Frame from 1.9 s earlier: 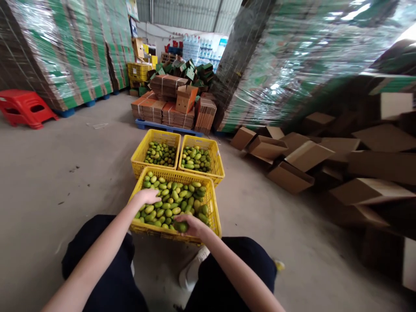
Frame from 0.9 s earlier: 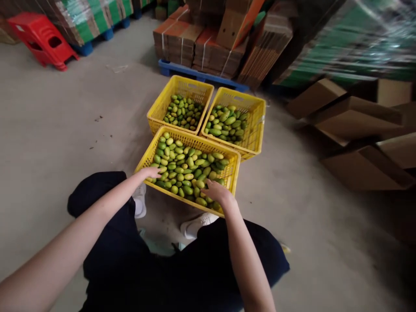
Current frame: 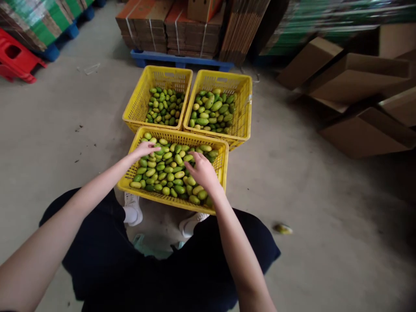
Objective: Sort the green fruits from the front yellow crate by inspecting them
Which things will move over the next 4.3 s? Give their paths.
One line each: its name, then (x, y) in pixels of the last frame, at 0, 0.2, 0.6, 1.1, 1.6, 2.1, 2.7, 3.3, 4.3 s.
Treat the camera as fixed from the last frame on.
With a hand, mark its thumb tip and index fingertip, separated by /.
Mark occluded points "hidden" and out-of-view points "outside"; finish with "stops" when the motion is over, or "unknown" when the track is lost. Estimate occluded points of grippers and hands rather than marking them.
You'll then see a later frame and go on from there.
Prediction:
dark green mango: hidden (182, 154) (199, 156) (204, 159) (197, 160) (197, 163) (198, 154) (181, 170) (163, 167)
light green mango: hidden hidden hidden hidden hidden hidden (180, 164) (152, 161) (147, 165)
left hand: (160, 149)/(158, 147) (176, 149)/(177, 151) (176, 170)/(177, 168) (179, 170)/(179, 167) (177, 167)/(179, 163) (178, 170)/(181, 167) (181, 168)/(181, 163) (154, 140)/(162, 156) (143, 144)/(151, 155)
right hand: (185, 163)/(187, 154) (177, 161)/(185, 143) (193, 157)/(195, 149) (198, 159)/(200, 150) (193, 161)/(193, 151) (192, 164)/(193, 153) (189, 155)/(194, 147) (187, 166)/(187, 159) (157, 173)/(160, 155)

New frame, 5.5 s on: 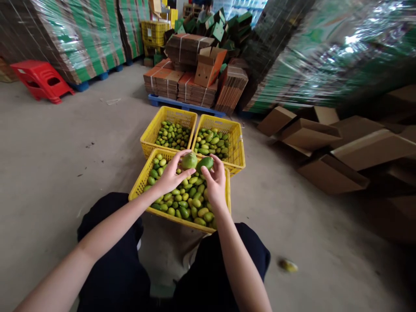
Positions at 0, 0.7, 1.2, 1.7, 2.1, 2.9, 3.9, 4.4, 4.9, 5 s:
dark green mango: (205, 164) (203, 169) (202, 172) (200, 171) (198, 176) (188, 177) (184, 158) (187, 165) (180, 165) (181, 167)
light green mango: (188, 161) (187, 162) (187, 163) (187, 163) (185, 165) (195, 167) (202, 178) (199, 171) (204, 175) (203, 175)
left hand: (194, 170)/(192, 152) (195, 172)/(188, 158) (196, 172)/(188, 160) (194, 169)/(188, 162) (192, 165)/(189, 166) (189, 164)/(191, 165) (189, 166)/(181, 153) (188, 171)/(188, 161) (179, 161)/(188, 158) (180, 162)/(191, 160)
right hand: (203, 167)/(209, 155) (197, 172)/(200, 159) (190, 174)/(197, 165) (191, 172)/(195, 166) (199, 166)/(194, 167) (188, 166)/(190, 165) (196, 170)/(196, 167) (193, 174)/(198, 165) (203, 164)/(202, 163) (202, 163)/(199, 166)

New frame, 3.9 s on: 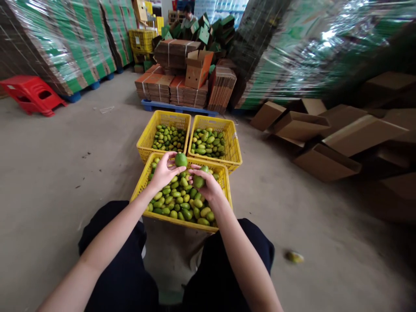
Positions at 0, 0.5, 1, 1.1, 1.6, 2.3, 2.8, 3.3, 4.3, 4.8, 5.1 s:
dark green mango: (181, 160) (185, 166) (177, 167) (179, 169) (178, 171) (180, 171) (182, 162) (174, 166) stops
light green mango: (200, 178) (197, 171) (202, 175) (201, 175) (199, 175) (199, 174) (199, 165) (200, 172) (192, 172) (195, 174) (197, 176)
left hand: (187, 168)/(178, 156) (186, 172)/(185, 162) (176, 164)/(185, 160) (177, 164)/(188, 162) (177, 166)/(188, 168) (179, 164)/(188, 169) (189, 169)/(186, 155) (174, 153)/(182, 158) (178, 159)/(184, 164) (178, 160)/(185, 164) (178, 160)/(181, 164)
right hand: (194, 171)/(194, 168) (191, 175)/(195, 166) (200, 164)/(199, 163) (199, 163)/(196, 166) (199, 167)/(195, 169) (200, 168)/(195, 168) (192, 169)/(198, 159) (201, 160)/(203, 164) (196, 159)/(192, 166) (198, 163)/(193, 165) (195, 164)/(194, 166)

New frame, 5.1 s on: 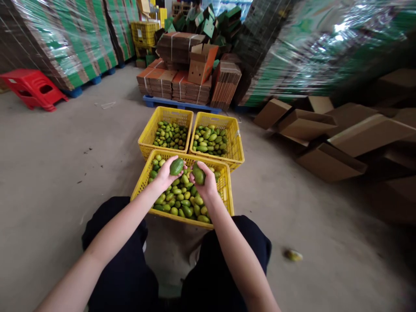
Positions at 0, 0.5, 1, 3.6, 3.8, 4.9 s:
dark green mango: (176, 166) (179, 159) (182, 160) hidden hidden hidden
light green mango: (198, 174) (204, 164) (201, 163) hidden hidden hidden
left hand: (179, 157)/(183, 162) (174, 149)/(180, 141) (179, 150)/(183, 141) (170, 190)/(169, 184) (167, 188)/(166, 182) (181, 187)/(173, 179)
right hand: (197, 162)/(196, 164) (215, 152)/(208, 147) (209, 152)/(207, 148) (205, 196)/(205, 196) (195, 204)/(197, 198) (209, 194)/(208, 194)

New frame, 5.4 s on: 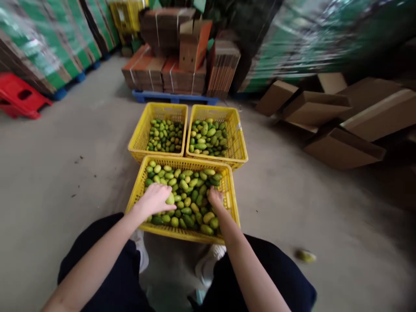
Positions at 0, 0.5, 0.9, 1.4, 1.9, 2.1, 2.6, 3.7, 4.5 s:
small yellow-green mango: (170, 198) (172, 202) (166, 170) (168, 172) (178, 176) (174, 169) (184, 187) (179, 236) (184, 188)
large yellow-green mango: hidden hidden (219, 159) (197, 176) (200, 174) (202, 172) (200, 176) (209, 249) (202, 198)
left hand: (175, 208)/(168, 198) (178, 214)/(173, 202) (170, 177)/(171, 161) (165, 179)/(177, 158) (189, 187)/(178, 164) (178, 177)/(170, 158) (195, 198)/(188, 173) (185, 265)/(176, 220) (189, 197)/(185, 183)
right hand: (207, 193)/(207, 190) (210, 192)/(209, 188) (217, 161)/(218, 154) (184, 186)/(197, 166) (192, 180)/(201, 163) (195, 179)/(202, 160) (201, 185)/(200, 163) (195, 261)/(198, 237) (191, 208)/(200, 186)

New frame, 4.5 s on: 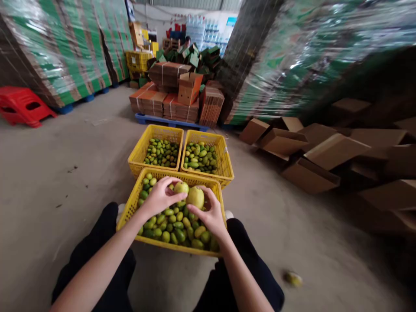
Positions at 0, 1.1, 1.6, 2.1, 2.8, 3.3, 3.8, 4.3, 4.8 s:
small yellow-green mango: (181, 189) (177, 192) (178, 196) (178, 192) (166, 190) (167, 195) (165, 199) (167, 197) (169, 196)
large yellow-green mango: (196, 198) (191, 198) (194, 200) (195, 202) (192, 205) stops
left hand: (186, 195)/(182, 185) (178, 198)/(179, 184) (181, 204)/(178, 188) (172, 188)/(173, 186) (165, 177)/(172, 182) (169, 180)/(169, 187) (163, 181)/(171, 190) (167, 189)/(169, 191) (170, 187)/(172, 190)
right hand: (186, 206)/(194, 189) (187, 204)/(194, 189) (187, 209)/(195, 191) (193, 196)/(194, 193) (194, 192)/(189, 193) (193, 193)/(192, 197) (195, 194)/(188, 196) (191, 195)/(188, 197) (192, 195)/(187, 196)

